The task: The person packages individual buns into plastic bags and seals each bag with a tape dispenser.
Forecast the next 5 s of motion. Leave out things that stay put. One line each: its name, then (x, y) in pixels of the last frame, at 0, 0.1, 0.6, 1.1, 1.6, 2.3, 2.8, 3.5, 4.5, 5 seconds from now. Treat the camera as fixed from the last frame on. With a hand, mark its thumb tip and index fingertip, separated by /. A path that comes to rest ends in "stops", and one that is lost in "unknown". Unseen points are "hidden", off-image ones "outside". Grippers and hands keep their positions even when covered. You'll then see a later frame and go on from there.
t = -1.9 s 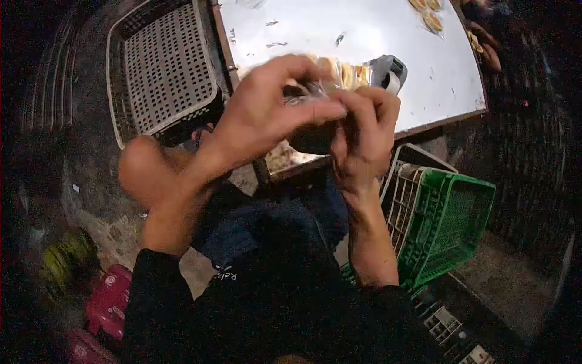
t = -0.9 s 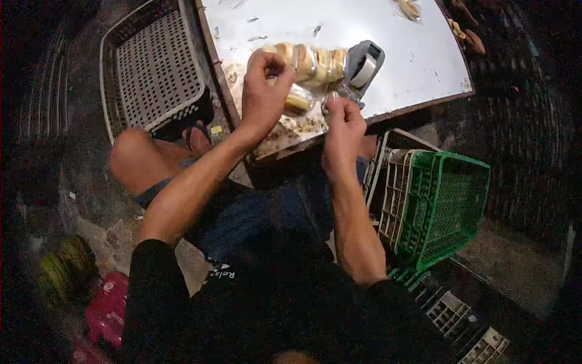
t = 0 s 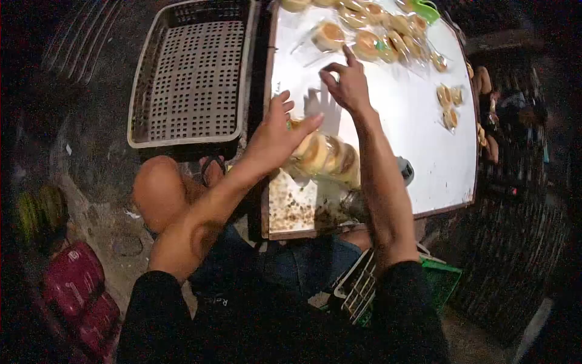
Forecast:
bagged bun: (329, 36) (326, 35) (321, 189) (359, 264) (341, 264) (333, 240) (343, 274) (345, 234) (332, 231) (283, 138)
left hand: (318, 119)/(284, 95) (304, 102)/(268, 79) (327, 146)/(311, 133) (361, 217)/(358, 207) (337, 190)/(339, 192) (339, 162)/(330, 158) (363, 235)/(359, 222) (354, 208)/(339, 200) (339, 202)/(330, 195) (288, 137)/(274, 114)
right hand: (324, 74)/(330, 67) (313, 61)/(318, 55) (354, 174)/(363, 159) (397, 240)/(394, 229) (394, 238)/(388, 228) (399, 209)/(392, 199) (346, 247)/(363, 227) (369, 202)/(374, 199) (342, 209)/(353, 200) (356, 155)/(361, 149)

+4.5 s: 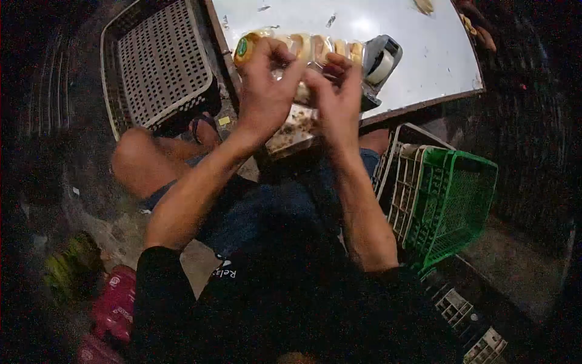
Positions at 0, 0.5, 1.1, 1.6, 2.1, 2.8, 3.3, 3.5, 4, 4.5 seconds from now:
bagged bun: (304, 89) (233, 43) (202, 30) hidden hidden hidden hidden hidden hidden hidden
bagged bun: hidden hidden outside (251, 44) (314, 105) (281, 102) (301, 88) (297, 94) (296, 93) (222, 37)
left hand: (303, 61)/(289, 59) (240, 44)/(221, 33) outside/(168, 4) outside/(207, 6) (304, 45)/(277, 22) (294, 56)/(286, 34) (302, 52)/(288, 58) (298, 59)/(285, 59) (294, 64)/(283, 65) (230, 22)/(217, 15)
right hand: (312, 69)/(325, 63) (302, 15)/(310, 13) outside (248, 25)/(266, 8) (393, 61)/(381, 59) (297, 67)/(307, 47) (354, 60)/(360, 56) (373, 91)/(380, 97) (320, 84)/(327, 89) (262, 25)/(287, 18)

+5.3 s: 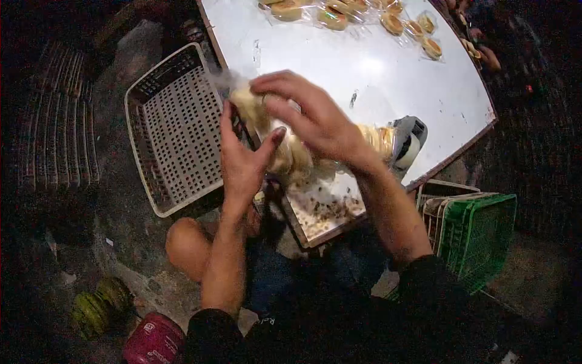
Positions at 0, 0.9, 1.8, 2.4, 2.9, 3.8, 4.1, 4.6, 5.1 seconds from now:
bagged bun: (249, 107) (349, 218) (322, 204) (328, 195) (325, 196) (267, 142) (271, 144) (268, 138) (268, 138)
bagged bun: (332, 18) (332, 18) (332, 18) (332, 18) (332, 18) (332, 18) (322, 26) (336, 195) (357, 230)
left hand: (277, 129)/(232, 100) (368, 245)/(339, 205) (327, 205)/(328, 193) (332, 189)/(315, 193) (330, 190)/(319, 195) (294, 136)/(259, 120) (269, 118)/(249, 113) (334, 178)/(323, 162) (324, 195)/(332, 197)
right hand: (266, 108)/(261, 91) (414, 221)/(405, 215) (349, 215)/(360, 207) (404, 174)/(399, 180) (337, 204)/(344, 193) (329, 36)/(334, 30) (323, 39)/(325, 27) (358, 170)/(357, 164) (403, 217)/(400, 212)

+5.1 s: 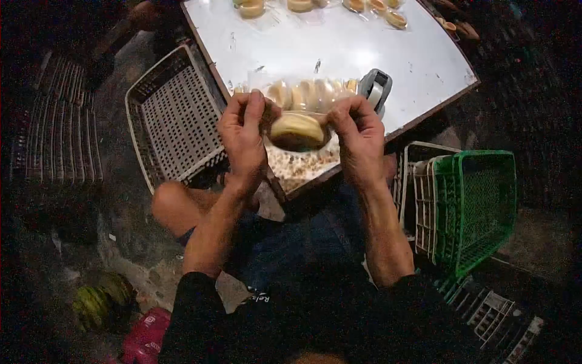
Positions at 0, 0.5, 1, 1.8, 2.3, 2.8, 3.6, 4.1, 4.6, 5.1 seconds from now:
bagged bun: (298, 131) (291, 134) (267, 143) (295, 130) (285, 138) (212, 94) hidden hidden hidden hidden
stack of bagged buns: hidden hidden hidden hidden hidden (252, 107) (234, 97) (199, 140) (207, 146) (206, 145)
left hand: (255, 91)/(266, 98) (282, 102)/(285, 106) (263, 105)/(253, 88) (282, 107)/(276, 108) (278, 113)/(273, 114) (217, 89)/(210, 83) (228, 118)/(215, 87) (202, 153)/(180, 129) (203, 164)/(197, 140) (173, 118)/(161, 113)
right hand: (333, 104)/(333, 104) (316, 105)/(327, 91) (280, 117)/(280, 102) (371, 112)/(364, 123) (291, 126)/(298, 118) (269, 94)/(280, 81) (249, 102)/(236, 76) (208, 130)/(198, 115) (197, 138)/(191, 125) (259, 9)/outside

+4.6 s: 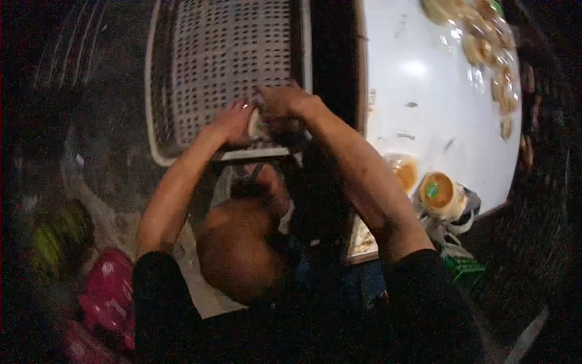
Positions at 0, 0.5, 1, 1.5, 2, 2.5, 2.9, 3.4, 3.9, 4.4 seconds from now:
bagged bun: hidden (475, 48) (467, 96) (426, 230) (421, 276) (422, 274) (405, 290) (430, 281) (408, 230) (428, 246)
bagged bun: hidden (437, 9) (401, 88) stops
left hand: (245, 143)/(250, 102) (250, 81)/(224, 48) (422, 173)/(409, 95) (471, 265)/(463, 239) (466, 278)/(449, 276) (457, 295)/(453, 283) (444, 300)/(458, 274) (451, 287)/(444, 290) (438, 232)/(442, 199) (453, 243)/(459, 214)
right hand: (261, 116)/(258, 86) (446, 20)/(457, 12) (464, 124)/(478, 127) (460, 267)/(475, 240) (479, 309)/(478, 303) (444, 304)/(464, 285) (435, 296)/(451, 298) (462, 292)/(473, 281) (449, 243)/(455, 233) (433, 261)/(425, 259)

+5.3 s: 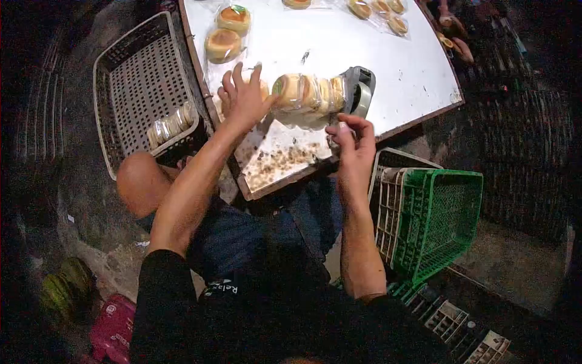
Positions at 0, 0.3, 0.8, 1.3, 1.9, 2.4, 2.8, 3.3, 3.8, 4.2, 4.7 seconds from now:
bagged bun: (255, 94) (249, 107) (271, 94) (261, 97) (255, 94) hidden hidden hidden hidden hidden hidden
bagged bun: (234, 19) (234, 19) (234, 19) (234, 19) (234, 19) (281, 80) (284, 139) (275, 146) (272, 146) (293, 117) (283, 119)
left hand: (269, 94)/(251, 67) (240, 82)/(253, 90) (225, 79)/(265, 77) (224, 63)/(251, 82) (214, 43)/(221, 52) (253, 69)/(261, 68) (282, 131)/(276, 109) (286, 122)/(261, 89) (259, 116)/(257, 90) (258, 106)/(254, 107) (262, 101)/(254, 99)
right hand: (340, 126)/(347, 119) (271, 148)/(292, 115) (262, 102)/(287, 71) (263, 104)/(272, 76) (229, 46)/(235, 43) (263, 107)/(305, 76) (344, 126)/(331, 120) (330, 117)/(326, 112) (271, 125)/(282, 109) (281, 110)/(288, 103) (368, 117)/(363, 125)

